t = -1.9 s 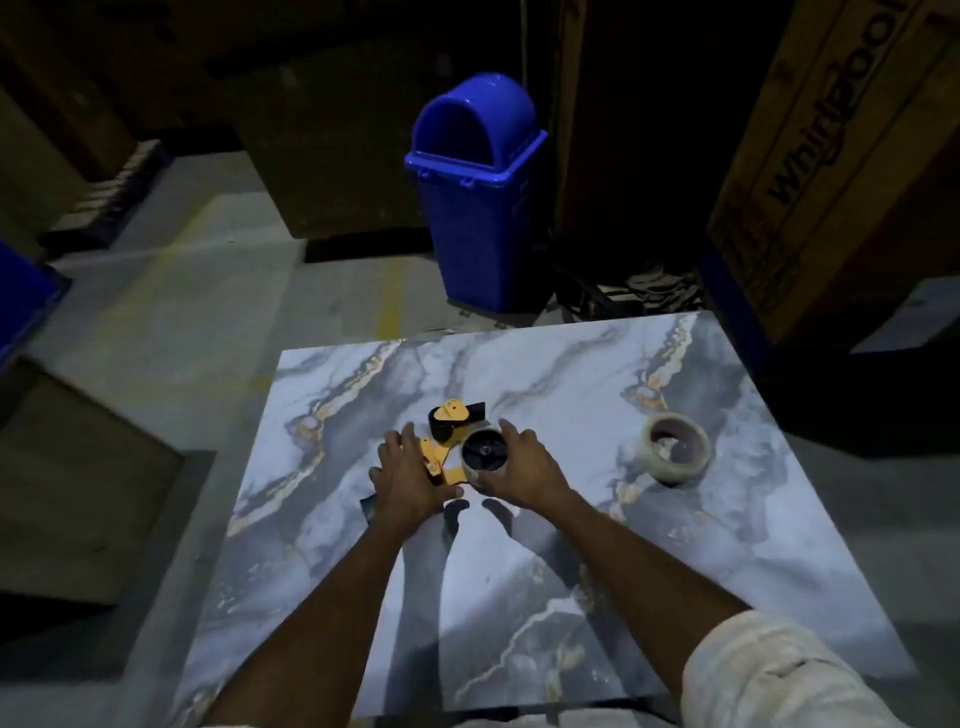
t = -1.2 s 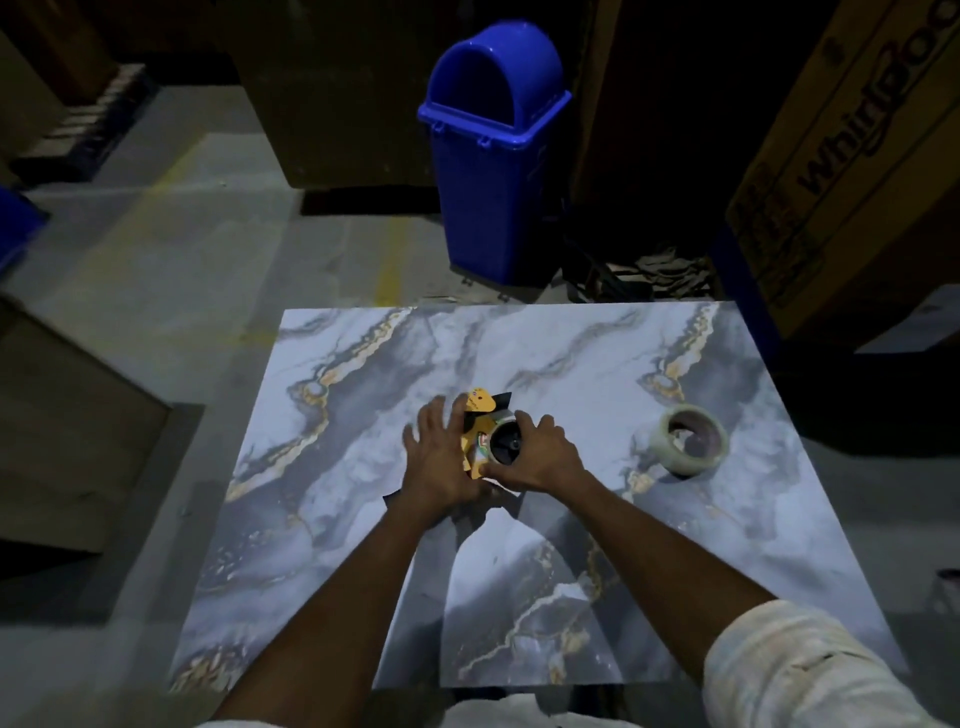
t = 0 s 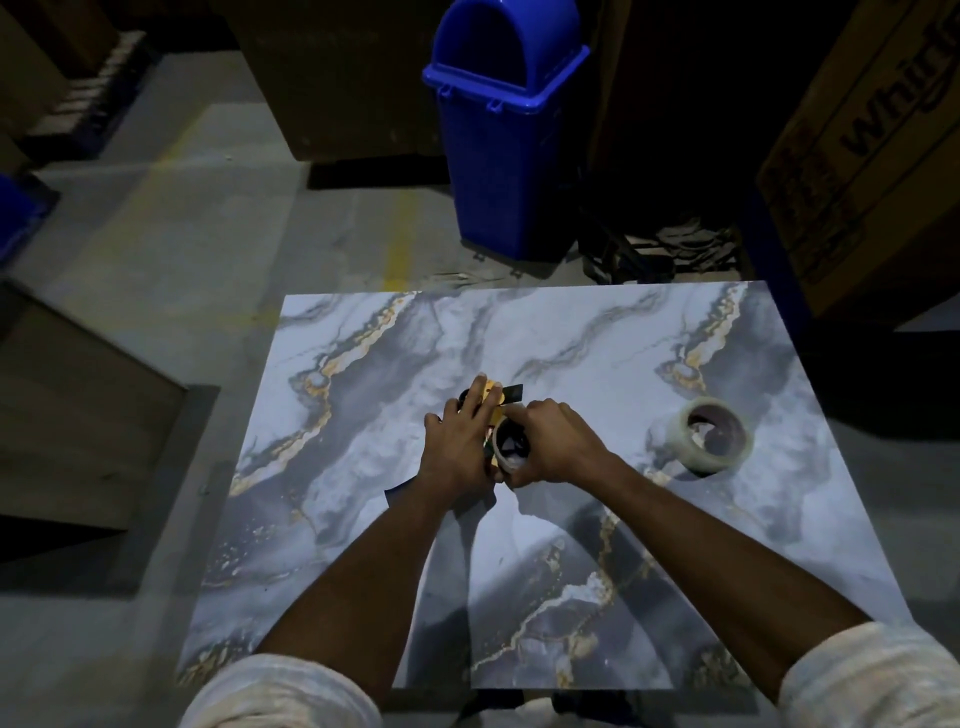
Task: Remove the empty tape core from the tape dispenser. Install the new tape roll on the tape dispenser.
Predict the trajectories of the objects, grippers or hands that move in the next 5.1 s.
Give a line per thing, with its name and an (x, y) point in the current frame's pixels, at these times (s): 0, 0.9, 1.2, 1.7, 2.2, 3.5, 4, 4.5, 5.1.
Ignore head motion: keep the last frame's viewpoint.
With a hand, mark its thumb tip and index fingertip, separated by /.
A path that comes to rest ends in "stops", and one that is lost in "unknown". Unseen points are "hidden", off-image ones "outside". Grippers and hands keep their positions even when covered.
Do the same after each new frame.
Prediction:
yellow and black tape dispenser: (489, 420) (499, 438) (510, 437) (484, 448) (484, 448) (484, 448) (486, 445) (493, 445) (503, 395)
empty cardboard tape core: (511, 443) (557, 373) (626, 411) (701, 508) (733, 560) (725, 557) stops
clear packing tape roll: (708, 435) (708, 435) (708, 435) (708, 435) (708, 435) (688, 434) (622, 441) (589, 461) (649, 421)
left hand: (508, 467)/(496, 385) (511, 473)/(495, 389) (517, 478)/(505, 402) (592, 494)/(573, 453) (674, 538)/(629, 478) (636, 482)/(600, 440) (506, 445)/(476, 445) (506, 448)/(500, 485) (530, 414)/(515, 451)
right hand: (508, 477)/(507, 423) (543, 409)/(560, 339) (663, 400)/(617, 394) (681, 530)/(711, 484) (713, 576)/(726, 533) (672, 462)/(732, 399) (612, 485)/(658, 419) (586, 501)/(618, 448) (677, 462)/(655, 398)

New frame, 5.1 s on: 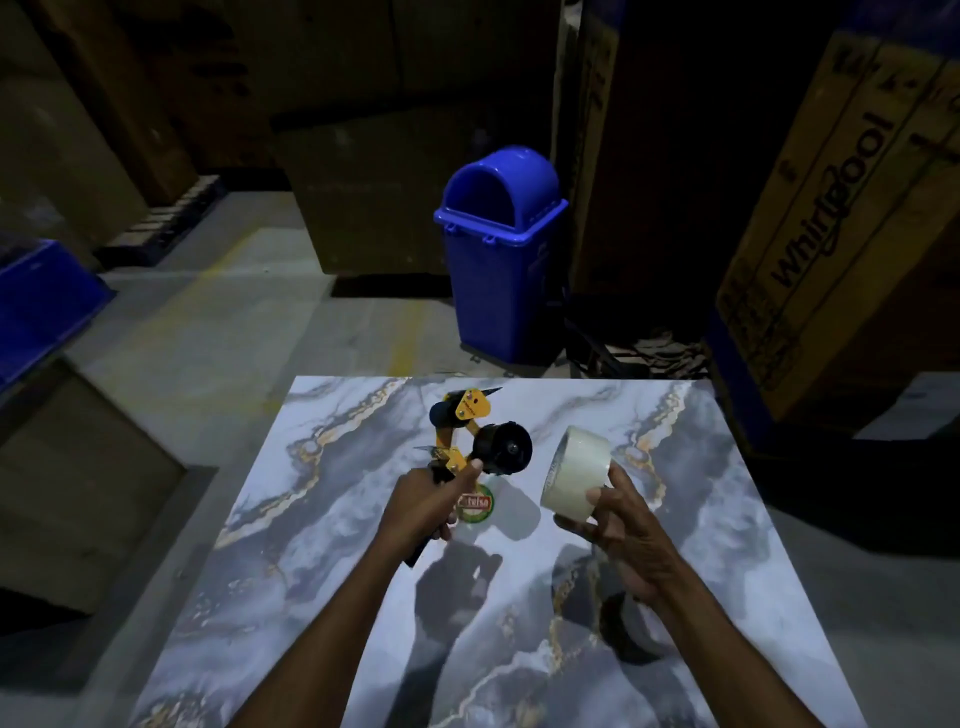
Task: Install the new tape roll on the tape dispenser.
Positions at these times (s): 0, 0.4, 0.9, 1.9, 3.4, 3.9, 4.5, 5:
yellow and black tape dispenser: (462, 452) (478, 429) (478, 411) (476, 394) (486, 440) (480, 498) (473, 490) (464, 467)
clear packing tape roll: (578, 473) (576, 416) (553, 405) (541, 401) (551, 437) (529, 517) (503, 502) (519, 475)
left hand: (477, 461)/(467, 497) (490, 428)/(485, 487) (491, 407)/(483, 457) (492, 390)/(469, 449) (510, 470)/(489, 483) (468, 552)/(445, 541) (457, 537)/(439, 525) (462, 523)/(439, 515)
right hand: (587, 497)/(581, 453) (563, 467)/(602, 370) (563, 460)/(566, 352) (554, 454)/(537, 345) (547, 483)/(558, 389) (509, 561)/(545, 475) (484, 509)/(500, 487) (487, 492)/(524, 443)

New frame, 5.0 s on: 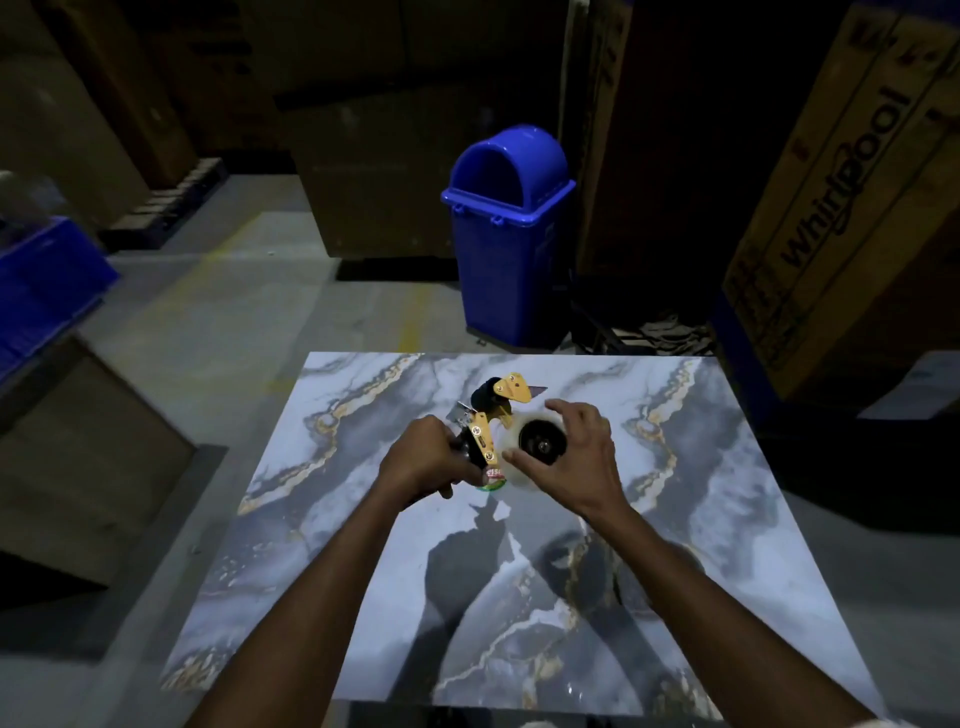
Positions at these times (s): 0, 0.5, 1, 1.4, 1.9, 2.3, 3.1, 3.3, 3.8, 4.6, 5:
yellow and black tape dispenser: (483, 434) (474, 413) (481, 407) (489, 407) (486, 400) (487, 377) (492, 355) (499, 352) (496, 356) (533, 342) (523, 339)
clear packing tape roll: (538, 440) (536, 393) (544, 386) (554, 384) (552, 382) (556, 371) (559, 377) (567, 375) (557, 396) (580, 393) (567, 390)
left hand: (484, 484)/(462, 478) (476, 433)/(465, 445) (476, 437)/(462, 441) (490, 430)/(476, 439) (485, 428)/(471, 435) (504, 415)/(487, 416) (495, 391)/(482, 391) (503, 385)/(483, 388) (492, 378)/(460, 380) (502, 367)/(497, 334) (498, 302)/(498, 314)
right hand: (509, 454)/(543, 409) (535, 422)/(561, 367) (560, 406)/(571, 357) (574, 392)/(596, 352) (586, 388)/(586, 355) (542, 390)/(586, 342) (574, 409)/(586, 332) (551, 407)/(587, 327) (557, 427)/(577, 345) (553, 416)/(607, 353) (541, 418)/(597, 348)

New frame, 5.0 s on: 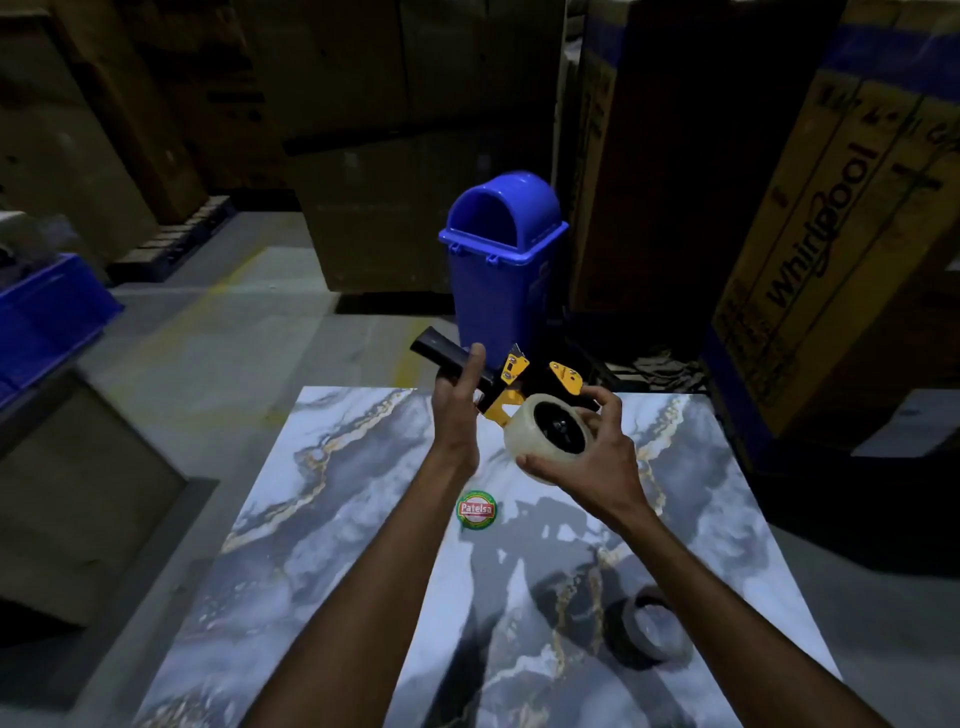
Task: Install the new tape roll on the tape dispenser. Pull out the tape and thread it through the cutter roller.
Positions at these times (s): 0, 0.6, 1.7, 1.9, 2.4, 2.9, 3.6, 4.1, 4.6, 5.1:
yellow and black tape dispenser: (506, 383) (517, 369) (500, 368) (498, 378) (494, 388) (490, 394) (511, 415) (514, 448) (509, 454) (494, 460)
clear packing tape roll: (547, 434) (530, 435) (508, 451) (507, 461) (505, 470) (503, 480) (539, 455) hidden hidden hidden
left hand: (481, 348)/(483, 357) (507, 311)/(510, 327) (510, 318)/(508, 329) (506, 332)/(505, 340) (506, 339)/(502, 343) (489, 357)/(486, 349) (492, 439)/(484, 416) (503, 472)/(492, 474) (500, 489)/(500, 497) (484, 496)/(472, 489)
right hand: (522, 462)/(577, 393) (523, 440)/(559, 402) (515, 417)/(522, 416) (508, 427)/(520, 430) (503, 436)/(508, 450) (497, 422)/(504, 439) (542, 405)/(544, 423) (541, 426)/(546, 447) (539, 470)/(535, 465) (521, 475)/(515, 469)

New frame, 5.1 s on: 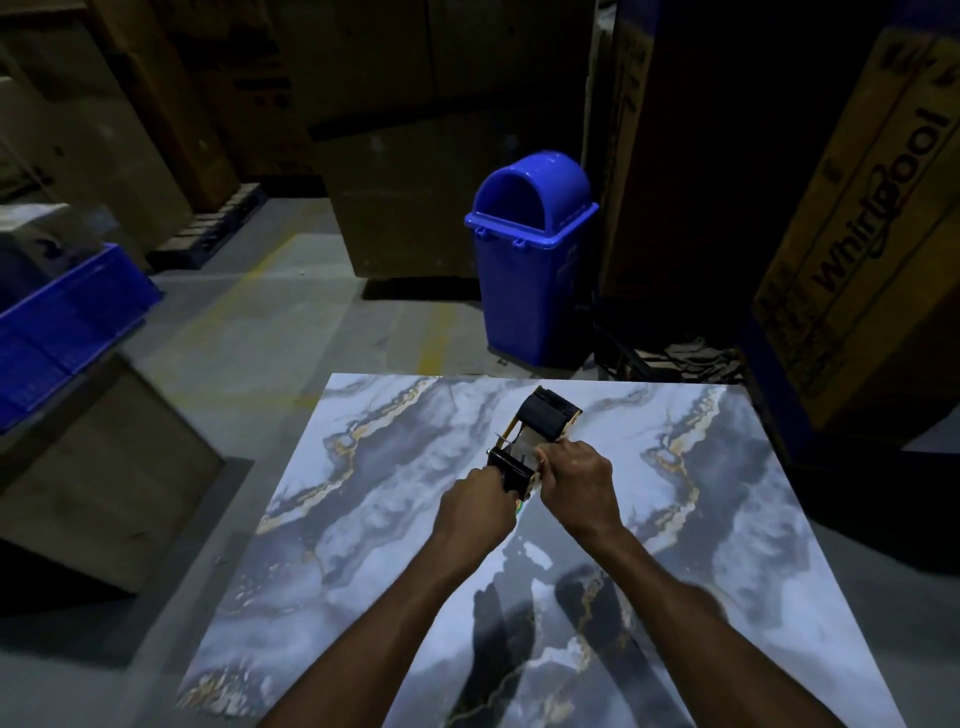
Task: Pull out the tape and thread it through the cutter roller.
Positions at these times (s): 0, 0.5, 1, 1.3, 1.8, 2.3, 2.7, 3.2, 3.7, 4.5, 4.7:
yellow and black tape dispenser: (521, 453) (513, 456) (512, 471) (493, 475) (492, 454) (490, 435) (493, 436) (478, 441) (489, 444) (480, 453) (471, 449)
clear packing tape roll: hidden hidden hidden hidden hidden hidden (497, 439) (490, 434) (493, 444) (488, 452) (479, 449)
left hand: (510, 490)/(498, 482) (496, 496)/(487, 482) (493, 510)/(487, 499) (466, 518)/(464, 510) (476, 491)/(472, 482) (478, 475)/(471, 466) (475, 480)/(472, 470) (470, 480)/(468, 470) (479, 487)/(480, 496) (467, 508)/(470, 506) (459, 506)/(460, 506)
right hand: (548, 469)/(542, 463) (543, 469)/(539, 472) (538, 481)/(535, 490) (519, 468)/(518, 472) (505, 436)/(511, 450) (510, 425)/(510, 430) (531, 373)/(535, 389) (485, 405)/(494, 413) (548, 348)/(549, 367) (501, 378)/(506, 395) (526, 350)/(526, 368)

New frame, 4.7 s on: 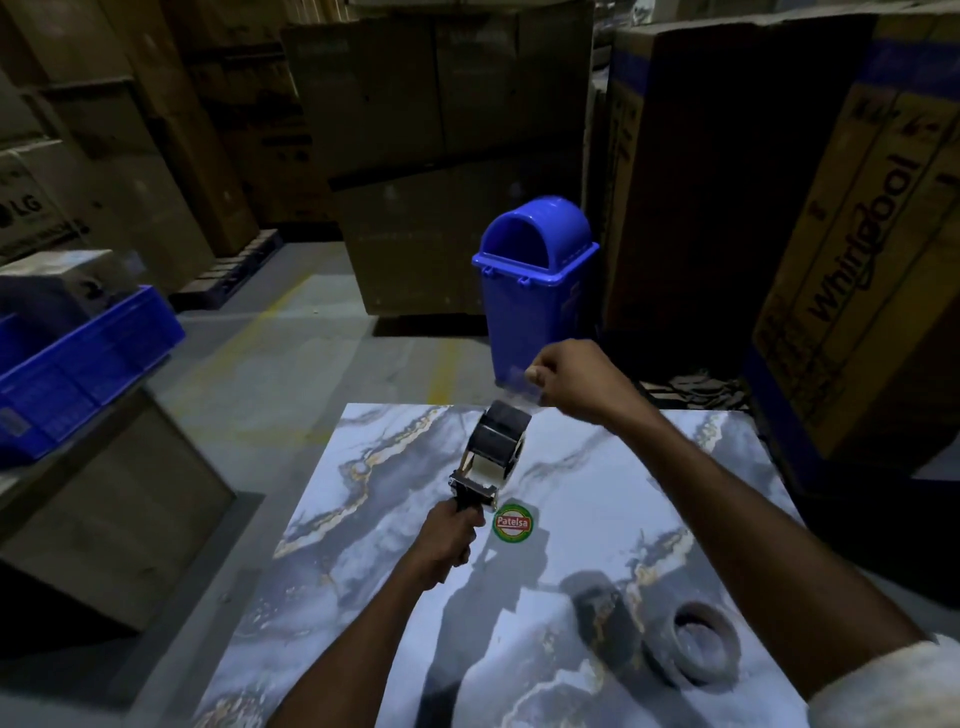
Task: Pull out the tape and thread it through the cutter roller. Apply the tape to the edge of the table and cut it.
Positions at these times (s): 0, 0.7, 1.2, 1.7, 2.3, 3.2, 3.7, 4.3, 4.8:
yellow and black tape dispenser: (485, 468) (498, 475) (507, 477) (509, 472) (503, 462) (498, 468) (529, 450) (564, 477) (609, 554)
clear packing tape roll: (492, 468) (519, 469) (518, 472) (516, 467) (515, 465) (539, 439) (560, 440) (601, 435) (631, 491)
left hand: (473, 524)/(475, 524) (497, 510)/(489, 531) (497, 499)/(494, 532) (501, 484)/(499, 525) (503, 471)/(487, 531) (483, 444)/(512, 509) (500, 424)/(556, 475) (493, 393)/(505, 430) (571, 473)/(548, 497)
right hand: (535, 371)/(535, 388) (546, 390)/(554, 411) (553, 405)/(556, 416) (556, 403)/(560, 410) (541, 395)/(545, 408) (594, 455)/(587, 490) (511, 461)/(501, 479) (552, 527)/(561, 524) (634, 605)/(662, 564)

